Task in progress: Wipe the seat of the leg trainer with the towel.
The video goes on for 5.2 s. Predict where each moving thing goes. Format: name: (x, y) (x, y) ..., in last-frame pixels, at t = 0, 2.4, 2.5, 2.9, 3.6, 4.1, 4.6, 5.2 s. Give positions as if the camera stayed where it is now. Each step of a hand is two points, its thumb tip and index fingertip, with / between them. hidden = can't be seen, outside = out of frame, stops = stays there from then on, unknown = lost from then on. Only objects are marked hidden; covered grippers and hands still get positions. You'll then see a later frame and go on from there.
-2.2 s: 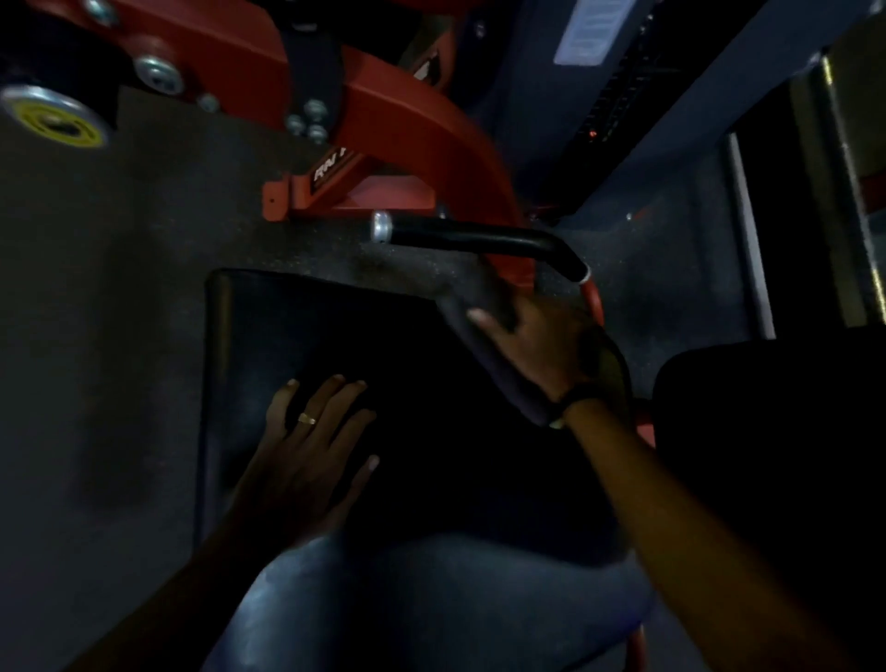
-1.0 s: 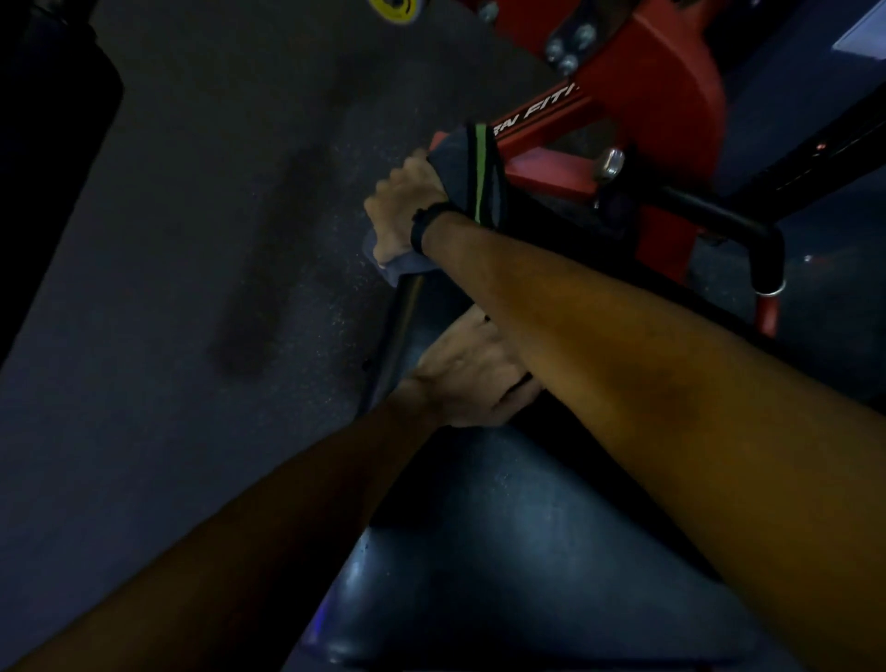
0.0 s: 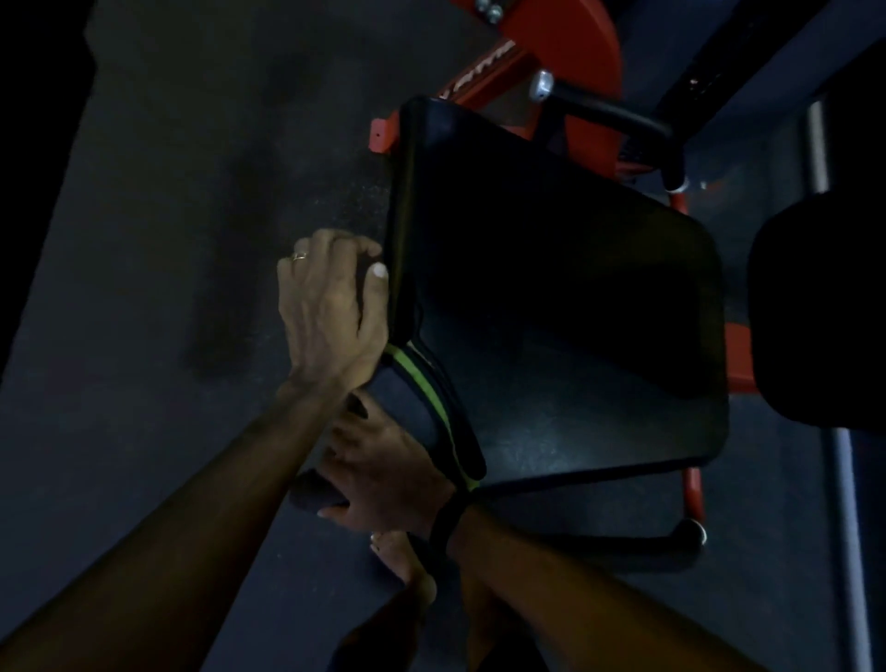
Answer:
dark grey towel with green trim: (408, 423) hidden (684, 441) (651, 391) (666, 298) (513, 337) (460, 263) (606, 384)
left hand: (371, 259)/(368, 252) (513, 305)/(524, 268) (511, 304)/(522, 267) (520, 287)/(525, 240) (513, 263)/(499, 217) (457, 199)/(431, 172) (391, 184)/(385, 172) (533, 327)/(499, 281)

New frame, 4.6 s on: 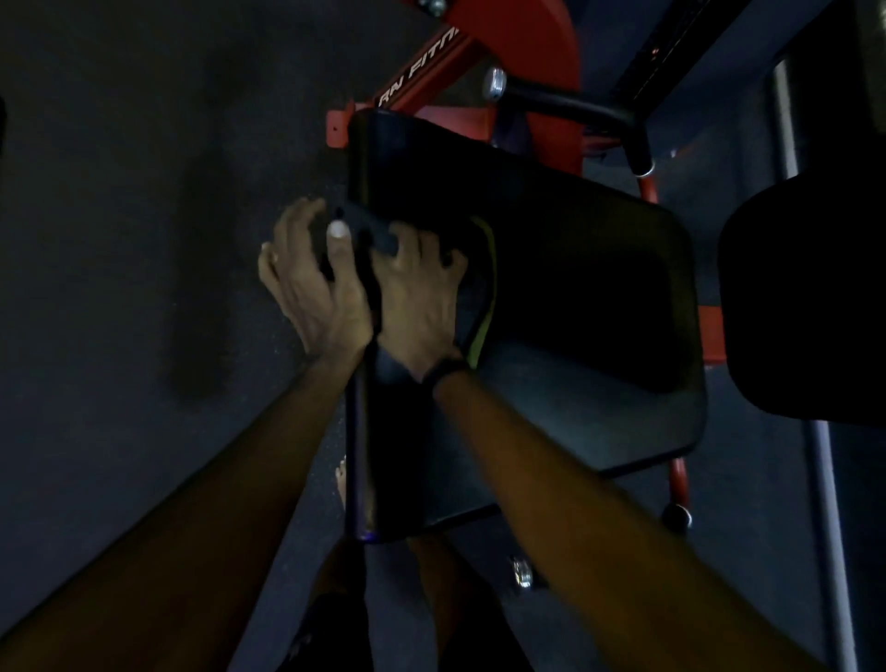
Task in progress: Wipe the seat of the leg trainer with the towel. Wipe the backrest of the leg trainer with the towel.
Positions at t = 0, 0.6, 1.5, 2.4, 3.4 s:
dark grey towel with green trim: (422, 284) (578, 412) hidden outside hidden
left hand: (334, 226)/(327, 208) (495, 382)/(459, 321) unknown
right hand: (371, 291)/(372, 254) (544, 391)/(576, 361) unknown

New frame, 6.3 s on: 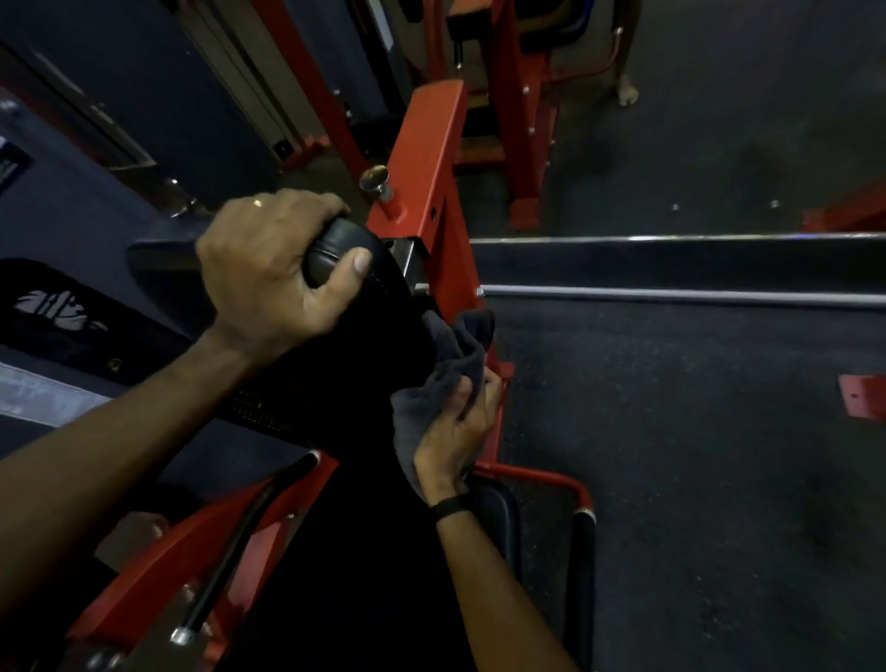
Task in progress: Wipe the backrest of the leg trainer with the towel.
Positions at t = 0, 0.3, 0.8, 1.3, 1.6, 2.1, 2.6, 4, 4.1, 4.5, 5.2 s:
dark grey towel with green trim: (440, 385) (406, 289) (274, 232) (85, 269) (164, 263) (138, 287) (150, 339) (295, 421) (295, 425) (295, 428) (296, 433)
left hand: (357, 229)/(336, 207) (340, 222)/(341, 200) (48, 209)/(85, 142) (2, 224)/(36, 179) (264, 257)/(268, 217) (157, 205)/(171, 188) (89, 256)/(153, 252) (261, 396)/(300, 395) (261, 395)/(300, 396) unknown
right hand: (467, 372)/(463, 364) (432, 289)/(433, 287) (204, 193)/(273, 204) (10, 118)/(25, 103) (218, 128)/(253, 188) (139, 205)/(276, 242) (102, 216)/(194, 232) stops

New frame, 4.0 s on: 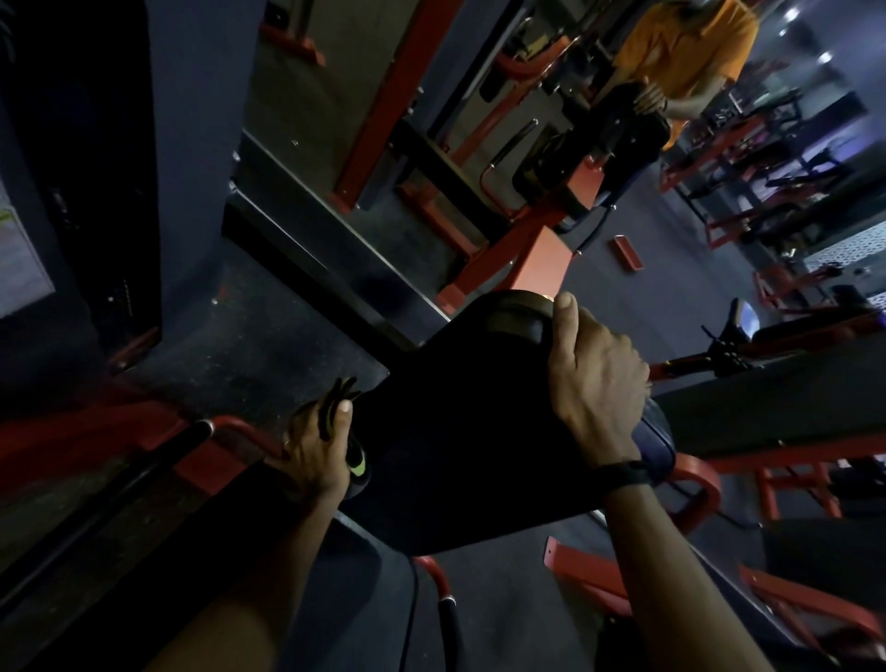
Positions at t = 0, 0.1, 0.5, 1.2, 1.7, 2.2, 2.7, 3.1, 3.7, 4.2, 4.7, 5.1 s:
dark grey towel with green trim: (336, 436) (334, 441) (338, 446) (346, 456) (539, 446) (615, 479) (529, 388) (568, 457) (565, 448) (558, 432) (520, 428) (591, 502)

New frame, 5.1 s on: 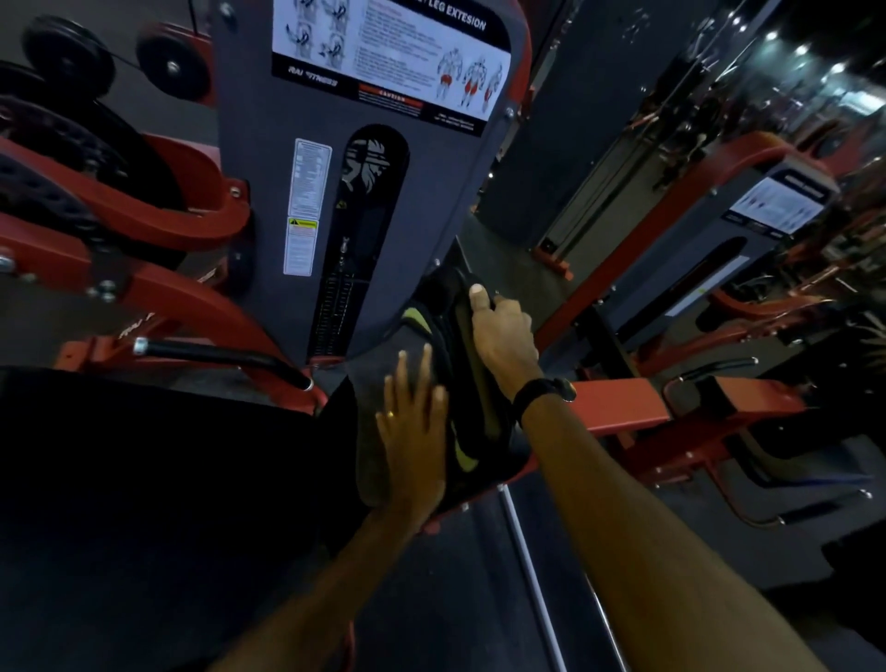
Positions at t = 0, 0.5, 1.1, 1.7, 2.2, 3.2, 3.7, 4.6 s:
dark grey towel with green trim: (408, 409) (419, 402) (419, 394) (395, 361) (390, 397) (375, 364) (364, 384) (363, 387)
left hand: (434, 388)/(425, 345) (453, 388)/(438, 335) (435, 366)/(416, 329) (410, 331)/(391, 311) (423, 375)/(405, 340) (399, 336)/(382, 316) (387, 361)/(374, 334) (379, 360)/(365, 337)
right hand: (479, 282)/(482, 305) (479, 283)/(475, 308) (480, 281)/(475, 307) (478, 282)/(477, 289) (477, 281)/(473, 292) (442, 287)/(484, 263) (443, 291)/(481, 261) (430, 323)/(445, 261)

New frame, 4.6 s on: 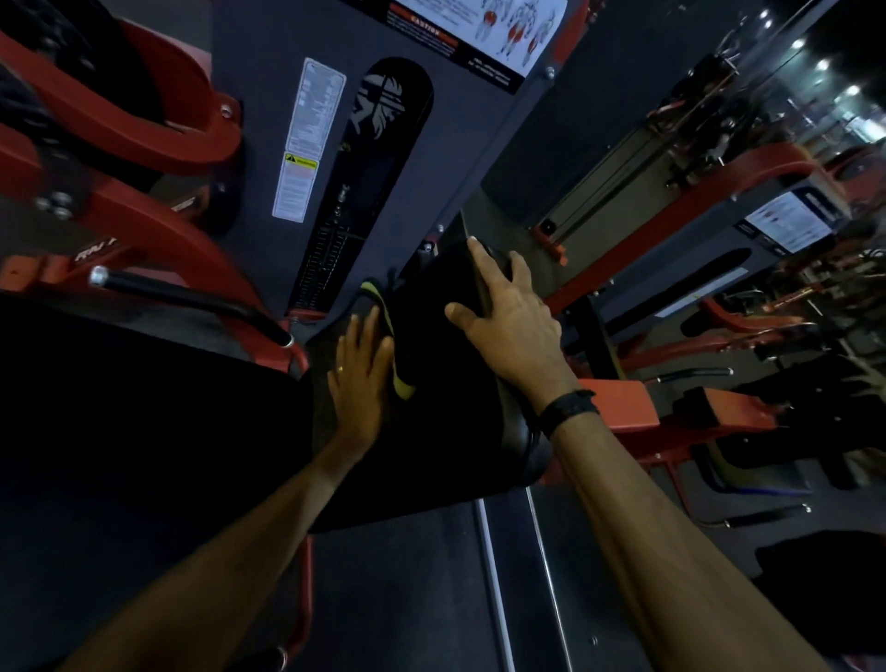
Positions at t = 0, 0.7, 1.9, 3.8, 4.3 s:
dark grey towel with green trim: (360, 363) (350, 422) (329, 423) hidden (308, 385)
left hand: (383, 336)/(367, 307) (377, 402)/(367, 364) (363, 416)/(355, 388) unknown

